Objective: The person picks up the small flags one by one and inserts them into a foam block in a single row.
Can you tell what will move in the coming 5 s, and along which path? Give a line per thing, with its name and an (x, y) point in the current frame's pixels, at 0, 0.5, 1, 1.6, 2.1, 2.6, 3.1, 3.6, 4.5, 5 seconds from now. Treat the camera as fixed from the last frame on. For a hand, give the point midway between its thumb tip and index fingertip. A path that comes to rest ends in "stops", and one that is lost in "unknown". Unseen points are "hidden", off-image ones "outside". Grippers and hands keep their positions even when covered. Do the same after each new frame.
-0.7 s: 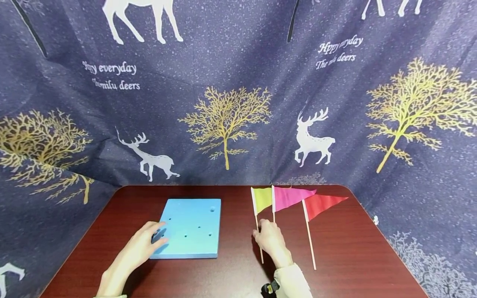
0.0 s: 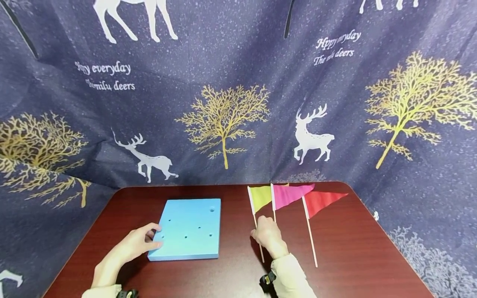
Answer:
yellow pennant flag on a stick: (257, 200) (251, 201) (251, 195) (251, 181) (258, 175) (262, 172) (255, 170) (225, 169) (199, 176) (182, 181)
right hand: (255, 233) (254, 235) (252, 233) (244, 226) (238, 221) (231, 220) (220, 218) (196, 214) (167, 216) (162, 221)

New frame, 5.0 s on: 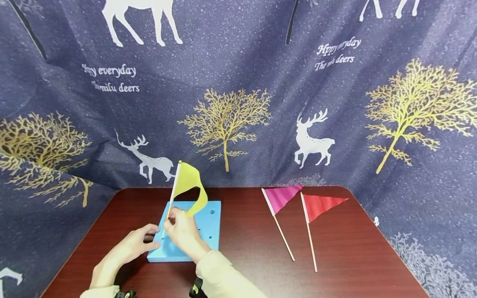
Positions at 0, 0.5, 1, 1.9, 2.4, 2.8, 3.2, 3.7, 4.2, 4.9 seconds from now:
yellow pennant flag on a stick: (183, 182) (176, 184) (180, 182) (163, 198) (168, 198) stops
right hand: (163, 221) (164, 224) (164, 222) (158, 230) (158, 230) (160, 224) (178, 226) (220, 234) (250, 229) (281, 229)

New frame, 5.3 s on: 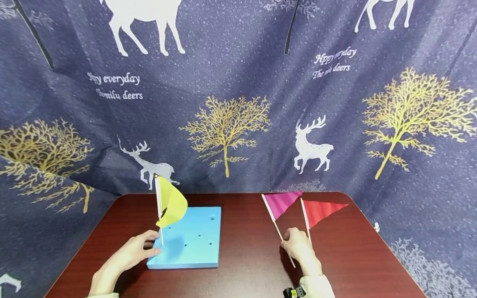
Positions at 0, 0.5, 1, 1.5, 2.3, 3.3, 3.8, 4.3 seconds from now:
magenta pennant flag on a stick: (277, 204) (275, 206) (271, 207) (274, 201) (266, 188) (264, 188) (266, 195) (246, 188)
right hand: (284, 243) (285, 248) (284, 252) (283, 250) (267, 243) (240, 243) (227, 243) (203, 233)

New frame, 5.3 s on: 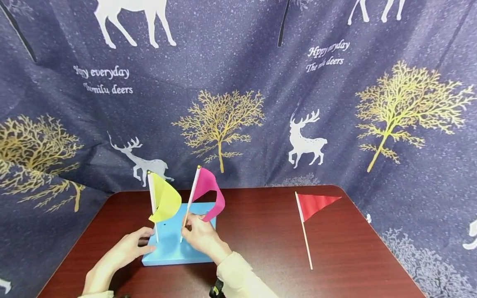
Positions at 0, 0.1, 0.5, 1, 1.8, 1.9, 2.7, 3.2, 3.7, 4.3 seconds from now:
magenta pennant flag on a stick: (203, 185) (200, 185) (194, 185) (194, 184) (189, 197) (189, 198) (183, 173) stops
right hand: (180, 230) (180, 230) (178, 230) (179, 230) (180, 235) (179, 235) (189, 231) (225, 231) (267, 223) (304, 238)

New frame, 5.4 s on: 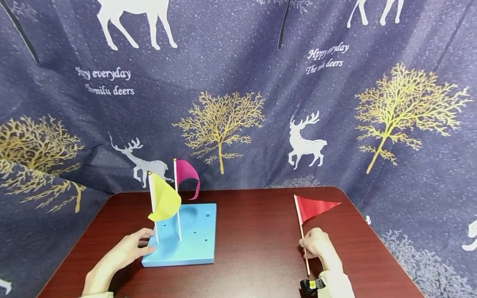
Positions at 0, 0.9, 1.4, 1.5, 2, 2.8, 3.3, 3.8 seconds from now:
red pennant flag on a stick: (308, 209) (306, 181) (287, 181) (282, 181) (258, 189) (233, 186) (226, 192) (222, 193)
right hand: (305, 247) (287, 221) (265, 220) (261, 220) (237, 227) (208, 219) (207, 225) (205, 227)

